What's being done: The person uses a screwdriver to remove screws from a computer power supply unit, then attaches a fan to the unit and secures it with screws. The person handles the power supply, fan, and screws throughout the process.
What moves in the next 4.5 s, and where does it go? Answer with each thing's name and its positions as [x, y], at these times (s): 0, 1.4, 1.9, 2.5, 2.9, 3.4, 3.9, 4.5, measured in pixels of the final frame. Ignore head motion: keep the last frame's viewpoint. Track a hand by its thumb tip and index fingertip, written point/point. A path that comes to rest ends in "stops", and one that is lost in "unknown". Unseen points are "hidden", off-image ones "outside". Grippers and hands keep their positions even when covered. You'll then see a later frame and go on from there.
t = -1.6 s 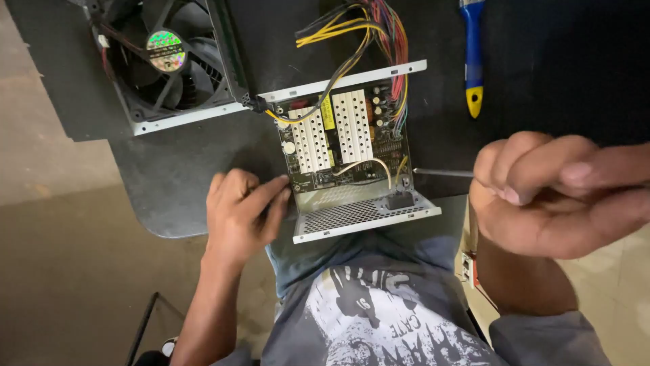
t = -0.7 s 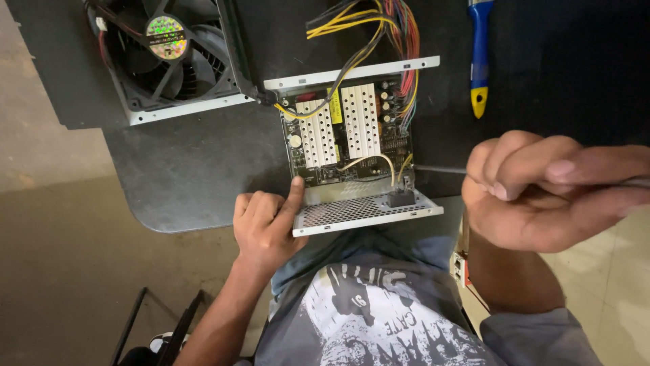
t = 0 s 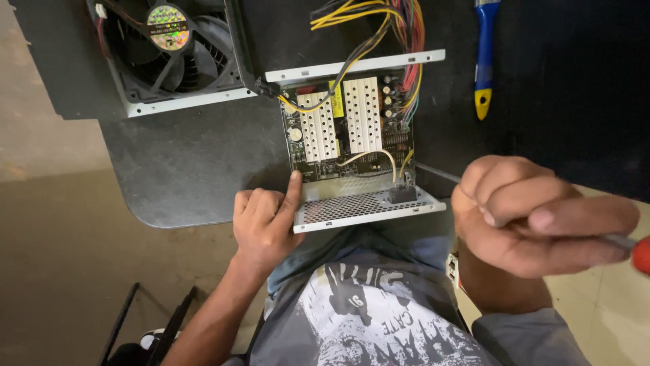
red and black screwdriver: [615, 241] [499, 175] [574, 190] [556, 206] [501, 186] [473, 177] [623, 183] [582, 202]
small silver screw: [414, 164] [418, 163] [425, 179] [427, 185] [436, 175] [419, 168] [417, 162] hidden
left hand: [275, 202]/[296, 177] [280, 234]/[290, 200] [425, 174]/[413, 170] [430, 185]/[433, 159] [397, 142]/[428, 25] [358, 107]/[413, 35] [363, 97]/[412, 35] [375, 90]/[409, 36]
right hand: [615, 256]/[549, 227] outside/[614, 216] outside outside outside/[620, 227] outside/[565, 210] [626, 202]/[547, 182] [535, 204]/[496, 187]

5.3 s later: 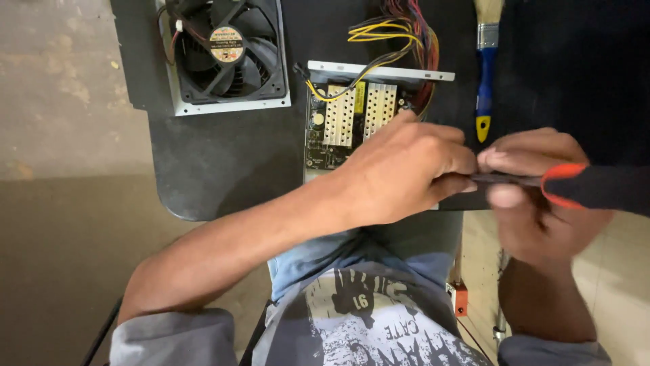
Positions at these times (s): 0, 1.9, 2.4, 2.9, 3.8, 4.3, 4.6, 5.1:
red and black screwdriver: [559, 184] [548, 175] [541, 188] [559, 161] [552, 119] [530, 122] outside outside
small silver screw: hidden hidden hidden hidden hidden hidden [409, 95] [395, 110]
left hand: [473, 183]/[458, 183] [453, 174]/[454, 171] [414, 132]/[453, 104] [437, 114]/[426, 114] [426, 96]/[444, 83] [420, 89]/[435, 74] [408, 104]/[420, 86] [387, 124]/[392, 97]
right hand: [488, 185]/[497, 160] [569, 148]/[561, 162] [551, 179]/[567, 193] [583, 177]/[596, 127] [489, 147]/[472, 123] [469, 160]/[463, 144] [636, 144]/outside outside

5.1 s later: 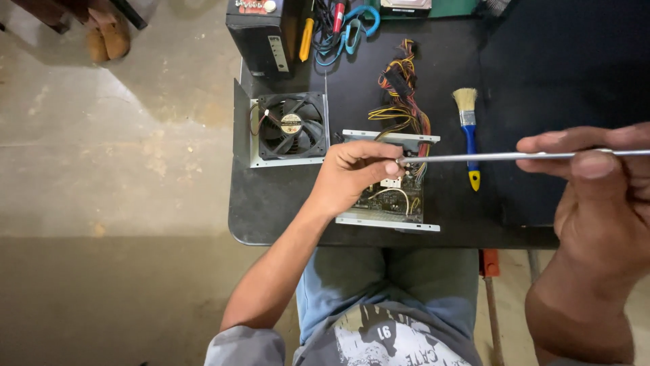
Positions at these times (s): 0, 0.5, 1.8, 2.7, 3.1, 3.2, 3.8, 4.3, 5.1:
red and black screwdriver: [554, 156] [548, 160] [460, 173] [429, 175] [427, 175] [426, 175] [415, 199] [385, 162] [384, 196]
small silver screw: [400, 161] [398, 164] [342, 180] [332, 187] [330, 187] [330, 187] [328, 187] hidden hidden
left hand: [395, 169]/[398, 153] [391, 173]/[395, 158] [341, 230]/[333, 210] [344, 216]/[344, 204] [342, 217]/[341, 207] [343, 218]/[342, 205] [342, 221]/[344, 205] [354, 194]/[357, 193] [351, 193]/[349, 188]
right hand: [595, 145]/[608, 127] [594, 148]/[598, 129] [417, 181]/[422, 169] [397, 188]/[397, 174] [392, 189]/[390, 175] [389, 188]/[391, 173] [356, 200]/[375, 202] [358, 187]/[343, 170] [344, 201]/[378, 196]

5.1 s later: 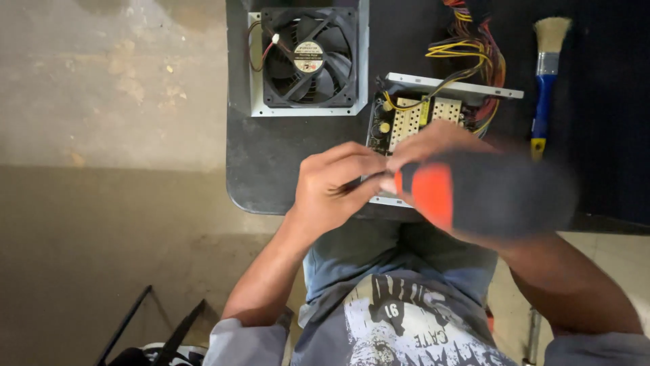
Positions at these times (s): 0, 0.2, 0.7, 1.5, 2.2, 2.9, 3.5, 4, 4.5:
red and black screwdriver: [437, 188] [438, 173] [412, 209] [572, 132] [647, 132] outside [576, 153] [570, 163] [540, 137]
small silver screw: hidden hidden hidden hidden hidden hidden [403, 122] [402, 138] [396, 133]
left hand: [388, 177]/[386, 169] [385, 176]/[389, 179] [386, 178]/[388, 168] [259, 14]/[267, 27] outside outside [395, 125]/[404, 115] [396, 139]/[401, 130] [409, 161]/[409, 149]
right hand: [380, 189]/[429, 189] [410, 188]/[399, 159] [406, 213]/[394, 169] [611, 117]/[623, 95] [595, 128]/[599, 120] [597, 134]/[605, 126] outside/[642, 160] outside/[640, 166] [583, 122]/[544, 126]

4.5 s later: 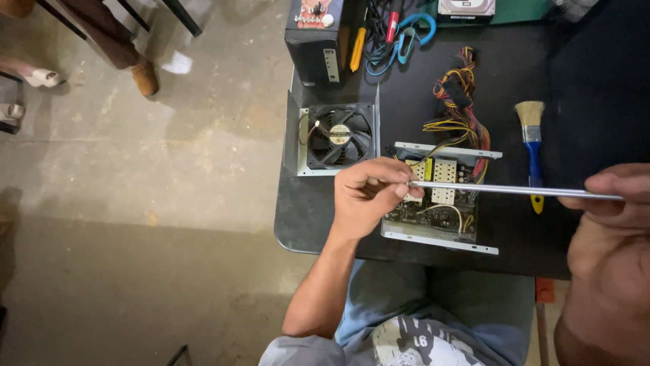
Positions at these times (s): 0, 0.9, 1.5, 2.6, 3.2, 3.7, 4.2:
red and black screwdriver: [548, 192] [580, 213] outside [545, 152] [501, 102] [491, 123] [489, 121]
open power supply unit with cables: [435, 197] [435, 197] [426, 206] [420, 210] [430, 204] stops
small silver screw: [409, 184] [460, 194] [543, 171] hidden hidden hidden hidden
left hand: [406, 191]/[405, 182] [430, 186]/[460, 160] [482, 172]/[484, 133] [462, 169]/[477, 141] [480, 162]/[478, 167] [483, 164]/[471, 174] [474, 163]/[469, 172]
right hand: [585, 178]/[550, 183] [631, 275]/[623, 204] [618, 162]/[595, 164] [516, 161]/[540, 148] [542, 148]/[536, 140] [541, 156]/[544, 176] [515, 146]/[544, 154]

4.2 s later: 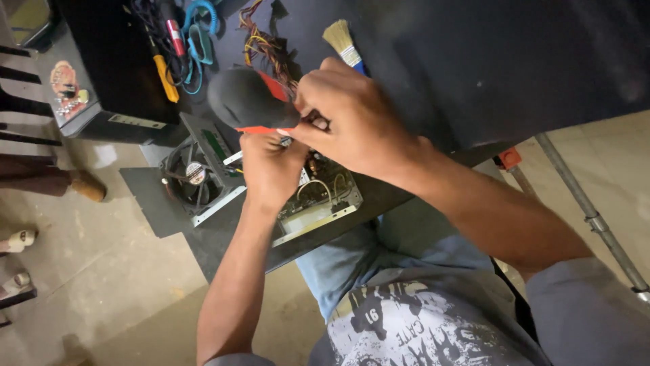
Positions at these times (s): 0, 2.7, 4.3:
red and black screwdriver: [259, 105] [349, 105] [270, 66]
small silver screw: hidden [66, 140] [265, 232]
left hand: [301, 134]/[296, 150] [57, 137]/[70, 148] [258, 231]/[266, 236]
right hand: [285, 120]/[307, 115] [355, 87]/[356, 91] [264, 107]/[281, 78]

